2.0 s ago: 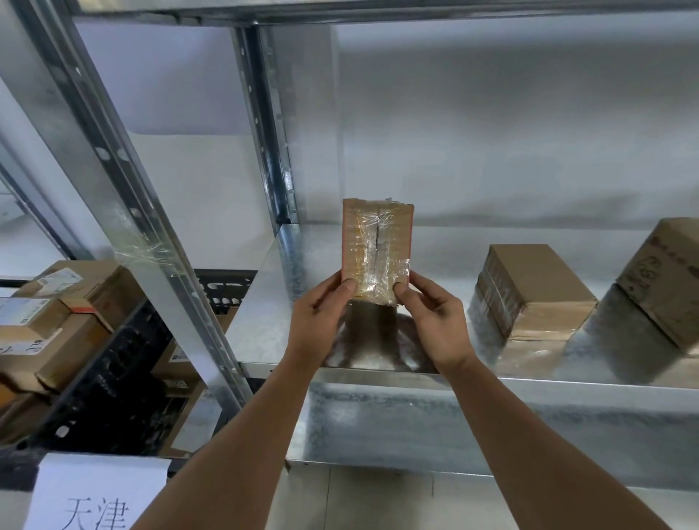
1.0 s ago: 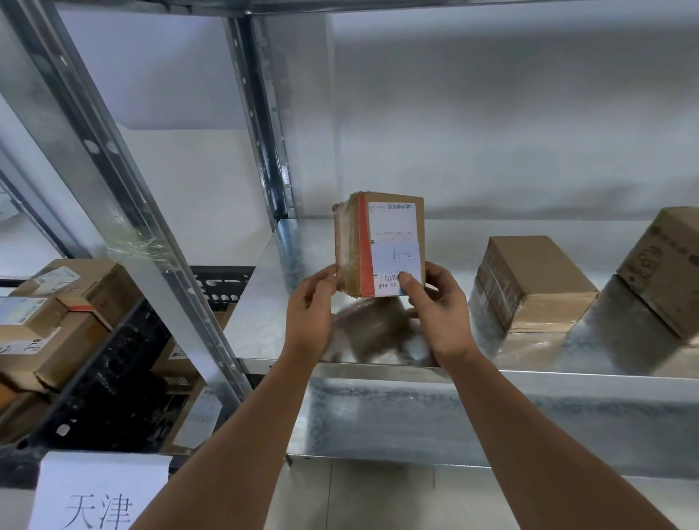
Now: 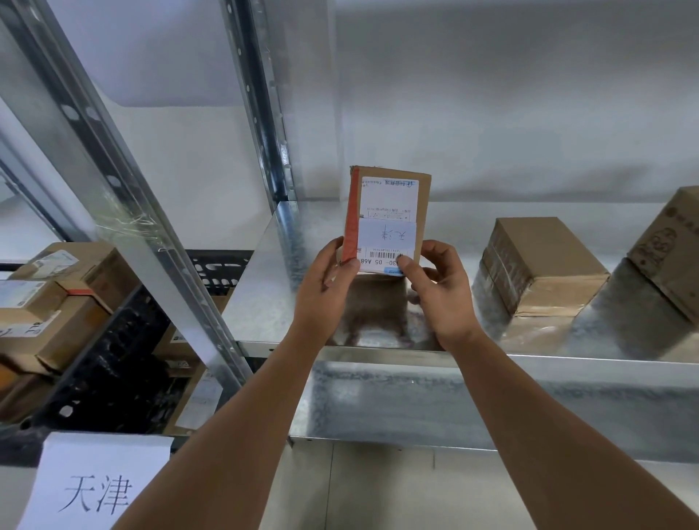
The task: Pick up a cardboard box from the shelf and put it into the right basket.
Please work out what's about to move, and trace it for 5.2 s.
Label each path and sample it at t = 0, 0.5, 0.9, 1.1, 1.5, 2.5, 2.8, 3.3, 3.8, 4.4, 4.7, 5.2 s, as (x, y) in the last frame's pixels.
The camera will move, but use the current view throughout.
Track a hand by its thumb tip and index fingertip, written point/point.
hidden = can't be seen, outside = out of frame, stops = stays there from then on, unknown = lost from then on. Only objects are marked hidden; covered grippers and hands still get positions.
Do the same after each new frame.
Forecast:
small cardboard box with red stripe: (387, 222) (388, 223) (396, 223) (376, 194) hidden outside (11, 264) (193, 283) (239, 286) stops
left hand: (358, 257)/(357, 238) (364, 262)/(361, 237) (347, 268)/(363, 224) (298, 264)/(327, 191) unknown
right hand: (401, 258)/(415, 249) (407, 258)/(417, 247) (424, 263)/(439, 256) (432, 230)/(445, 228) unknown

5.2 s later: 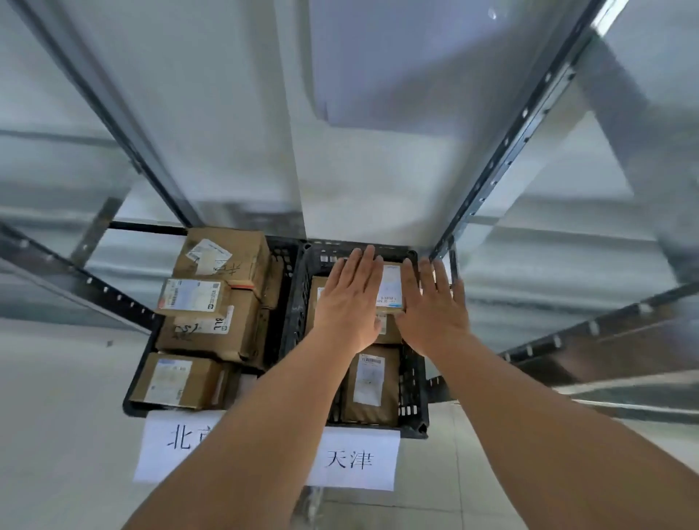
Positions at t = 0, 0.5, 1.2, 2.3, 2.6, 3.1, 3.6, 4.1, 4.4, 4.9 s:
right hand: (397, 304)/(411, 255) outside unknown

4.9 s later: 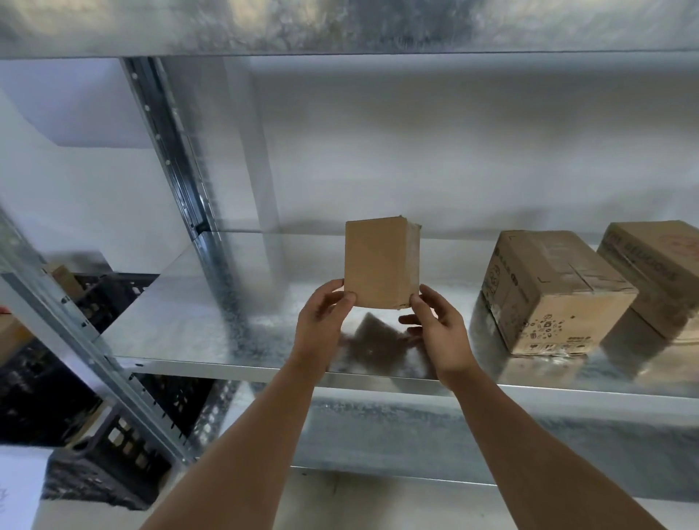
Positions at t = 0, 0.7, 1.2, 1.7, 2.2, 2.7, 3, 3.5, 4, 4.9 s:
small cardboard box with black handwriting on label: (381, 262) (385, 272) (386, 272) (388, 274) (390, 273) (391, 271) (385, 265) (382, 195) hidden hidden
left hand: (349, 299)/(347, 286) (372, 297)/(365, 285) (366, 296)/(367, 290) (351, 301)/(357, 291) (369, 301)/(365, 285) (368, 299)/(365, 283) (360, 298)/(359, 289) (308, 282)/(310, 252) unknown
right hand: (413, 296)/(415, 283) (403, 305)/(402, 293) (415, 293)/(417, 281) (413, 300)/(414, 295) (409, 298)/(412, 293) (412, 298)/(414, 294) (406, 291)/(410, 286) (441, 255)/(444, 239) unknown

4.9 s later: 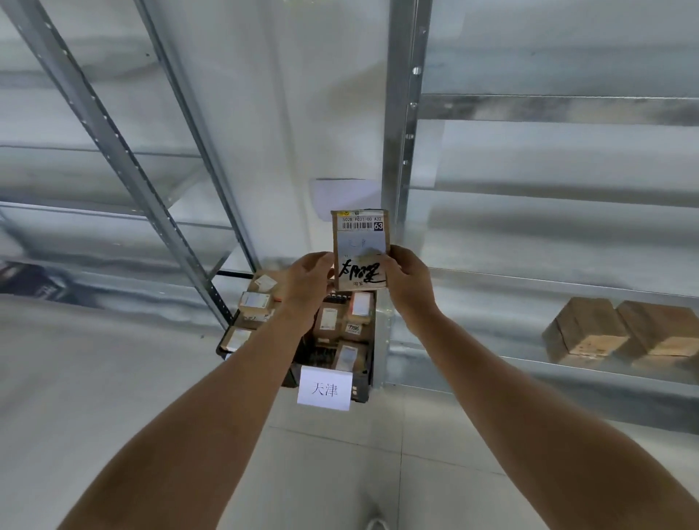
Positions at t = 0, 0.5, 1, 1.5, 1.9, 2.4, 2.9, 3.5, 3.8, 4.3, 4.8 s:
small cardboard box with red stripe: (362, 305) (362, 305) (362, 305) (362, 305) (362, 305) (362, 305) (357, 302) (357, 304) (349, 302) (327, 300) (330, 302)
small cardboard box with black handwriting on label: (362, 249) (318, 233) (318, 270) (329, 311) (330, 312) (329, 318) (327, 310) (333, 326) (334, 332) stops
left hand: (332, 258)/(338, 258) (299, 240)/(304, 239) (305, 266)/(306, 262) (321, 308)/(322, 303) (325, 313)/(322, 307) (324, 319)/(321, 317) (328, 313)/(326, 315) (327, 326)/(328, 326) (327, 330)/(327, 330) stops
right hand: (378, 255)/(374, 251) (331, 240)/(336, 237) (314, 273)/(332, 267) (325, 315)/(340, 307) (326, 316)/(338, 309) (333, 312)/(339, 311) (338, 298)/(343, 293) (345, 305)/(363, 297) (341, 306)/(353, 295) (329, 310)/(328, 293) (339, 310)/(341, 296)

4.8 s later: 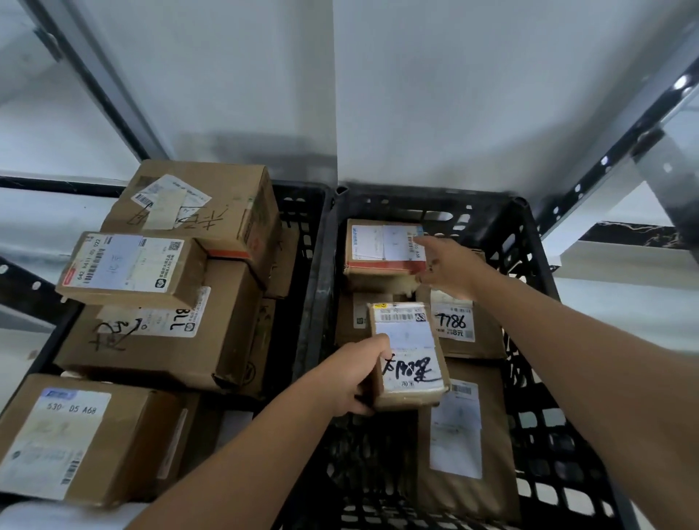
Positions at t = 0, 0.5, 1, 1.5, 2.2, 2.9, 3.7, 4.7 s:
small cardboard box with black handwriting on label: (405, 353) (384, 304) (376, 304) (391, 305) (384, 309) (399, 306) stops
left hand: (389, 358)/(396, 359) (405, 318)/(390, 315) (386, 316)/(377, 322) (390, 310)/(383, 260) (356, 354)/(372, 259) unknown
right hand: (417, 276)/(415, 232) (430, 283)/(435, 305) (404, 305)/(401, 304) (394, 293)/(410, 257) (388, 294)/(403, 260) unknown

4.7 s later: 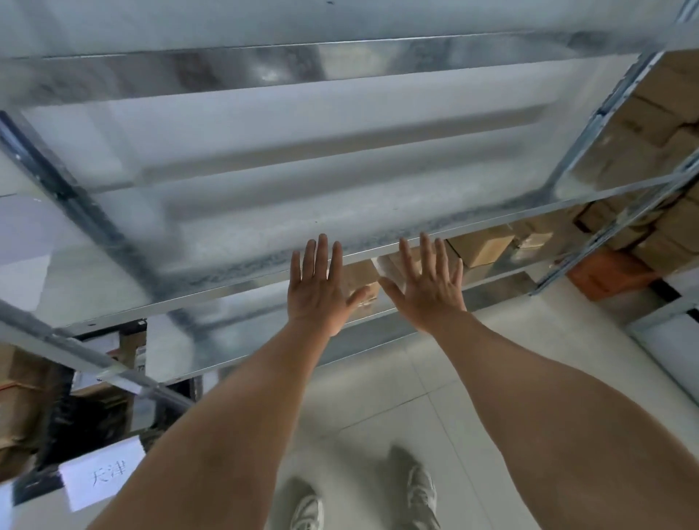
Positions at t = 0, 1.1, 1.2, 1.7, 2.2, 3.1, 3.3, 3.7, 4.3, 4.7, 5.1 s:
cardboard box with cartoon print: (359, 283) (359, 283) (359, 283) (358, 271) (358, 265) stops
left hand: (368, 283)/(335, 238) (373, 291)/(348, 278) (365, 288)/(340, 277) (358, 282)/(354, 277) (359, 289)/(353, 281) (347, 291)/(340, 284) (348, 290)/(349, 285) (360, 291)/(352, 279) (350, 289)/(344, 281) (357, 290)/(350, 281) (355, 289)/(355, 281)
right hand: (382, 276)/(406, 235) (393, 289)/(399, 267) (383, 284)/(390, 264) (374, 276)/(366, 276) (375, 283)/(368, 270) (376, 281)/(380, 268) stops

